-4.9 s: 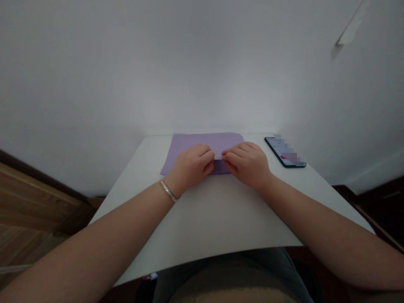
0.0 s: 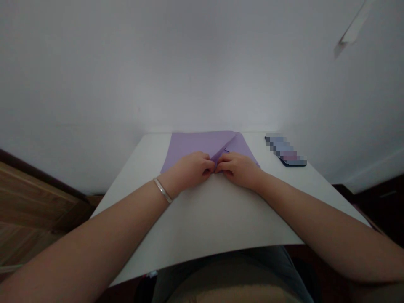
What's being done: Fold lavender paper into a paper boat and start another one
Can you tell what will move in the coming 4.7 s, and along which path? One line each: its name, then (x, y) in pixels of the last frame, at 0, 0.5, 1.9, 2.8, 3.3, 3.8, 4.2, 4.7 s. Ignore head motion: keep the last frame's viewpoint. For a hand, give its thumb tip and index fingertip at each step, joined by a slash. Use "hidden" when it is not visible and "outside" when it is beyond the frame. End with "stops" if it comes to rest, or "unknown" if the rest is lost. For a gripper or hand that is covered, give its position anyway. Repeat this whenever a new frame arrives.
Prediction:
folded lavender paper: (222, 151) (222, 154) (223, 152) (224, 148) (222, 148) (220, 148) (215, 153) (211, 153)
left hand: (210, 171)/(211, 175) (209, 173)/(207, 176) (212, 171)/(210, 174) (212, 164)/(212, 163) (208, 161)/(214, 150) (209, 164)/(221, 156) (213, 168)/(222, 165) (217, 169)/(214, 166)
right hand: (225, 169)/(216, 174) (235, 166)/(228, 173) (228, 168)/(223, 166) (222, 162)/(221, 159) (228, 161)/(224, 155) (227, 165)/(220, 154) (228, 167)/(217, 155) (221, 177)/(215, 163)

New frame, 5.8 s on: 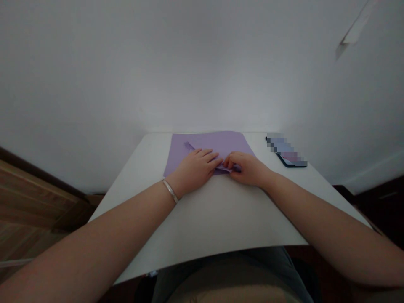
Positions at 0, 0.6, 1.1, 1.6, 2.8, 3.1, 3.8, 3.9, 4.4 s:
left hand: (216, 169)/(221, 161) (218, 173)/(221, 172) stops
right hand: (234, 171)/(230, 171) (231, 171)/(229, 171) (226, 170)/(225, 170) (226, 168)/(230, 169) (231, 170)/(235, 166) (239, 167)/(239, 168) (234, 171)/(230, 173) (236, 170)/(234, 173) (243, 170)/(240, 172)

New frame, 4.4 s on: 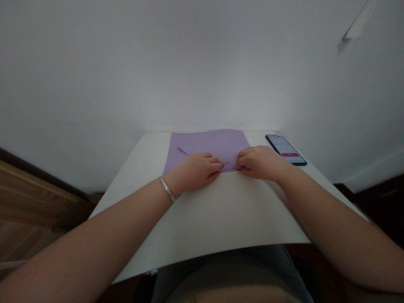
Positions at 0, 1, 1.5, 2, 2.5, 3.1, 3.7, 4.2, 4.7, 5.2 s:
folded lavender paper: (213, 157) (212, 157) (210, 151) (212, 148) (221, 151) (218, 161) (218, 161) (220, 158) (215, 154) (216, 154)
left hand: (219, 173)/(221, 173) (217, 172)/(219, 170) (214, 165)/(225, 155) (205, 148)/(191, 118) (212, 156)/(211, 149) (213, 173)/(223, 173) (213, 172)/(214, 171) (211, 170)/(214, 170) (212, 168)/(210, 166) (219, 171)/(216, 161)
right hand: (244, 168)/(240, 170) (230, 166)/(232, 163) (232, 164)/(232, 164) (244, 155)/(245, 154) (247, 156)/(246, 155) (240, 157)/(237, 157) (239, 157)/(237, 156) (238, 158)/(236, 157) (241, 169)/(226, 161) (237, 167)/(231, 166)

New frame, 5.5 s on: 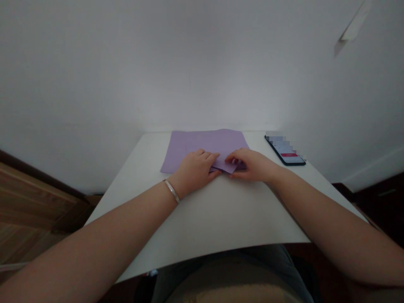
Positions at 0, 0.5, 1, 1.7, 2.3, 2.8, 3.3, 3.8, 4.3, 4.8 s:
left hand: (220, 172)/(219, 157) (220, 171)/(218, 150) (221, 172)/(218, 155) (218, 172)/(220, 167) (218, 170)/(215, 170) (218, 170)/(219, 169) (219, 171)/(219, 171) (220, 172)/(219, 171) (218, 175)/(219, 175) (220, 175)/(222, 174)
right hand: (233, 173)/(227, 164) (231, 176)/(225, 161) (233, 167)/(228, 165) (233, 163)/(234, 166) (239, 162)/(237, 159) (229, 170)/(226, 166) (226, 168)/(228, 166) (227, 167)/(230, 166) (232, 165)/(232, 163) (234, 163)/(238, 162)

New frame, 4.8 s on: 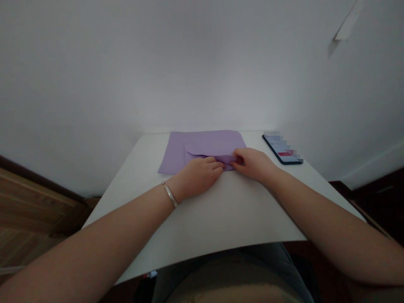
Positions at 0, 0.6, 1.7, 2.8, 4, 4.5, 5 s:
folded lavender paper: (213, 157) (213, 157) (213, 157) (214, 158) (213, 159) (213, 159) (214, 147)
left hand: (218, 176)/(220, 175) (220, 176)/(226, 174) (220, 176)/(219, 175) (218, 175)/(214, 177) (218, 172)/(222, 160) (218, 173)/(225, 160) (213, 160)/(224, 141)
right hand: (232, 163)/(236, 162) (230, 168)/(233, 164) (245, 172)/(239, 171) (245, 164)/(241, 168) (223, 174)/(225, 165) (223, 173)/(228, 168) (234, 158)/(238, 159)

